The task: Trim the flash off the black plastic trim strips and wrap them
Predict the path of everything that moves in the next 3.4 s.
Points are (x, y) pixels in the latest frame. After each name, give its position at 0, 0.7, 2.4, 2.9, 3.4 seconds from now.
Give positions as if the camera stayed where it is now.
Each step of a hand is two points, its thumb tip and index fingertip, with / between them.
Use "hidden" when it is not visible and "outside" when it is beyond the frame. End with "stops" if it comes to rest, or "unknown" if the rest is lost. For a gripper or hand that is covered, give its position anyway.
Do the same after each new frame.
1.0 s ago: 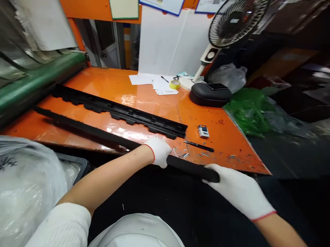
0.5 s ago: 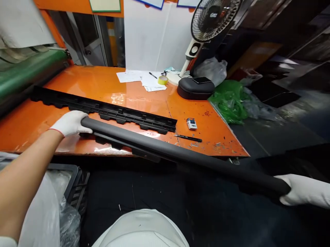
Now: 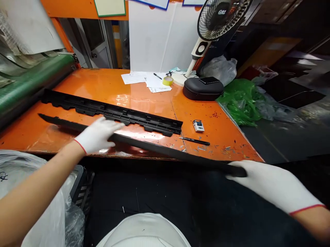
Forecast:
long black plastic trim strip: (139, 144) (139, 157) (131, 147) stops
long black plastic trim strip: (111, 113) (118, 119) (182, 148) (181, 140) (180, 132)
left hand: (111, 139)/(120, 127) (119, 152)/(124, 140) (177, 147)/(171, 139) unknown

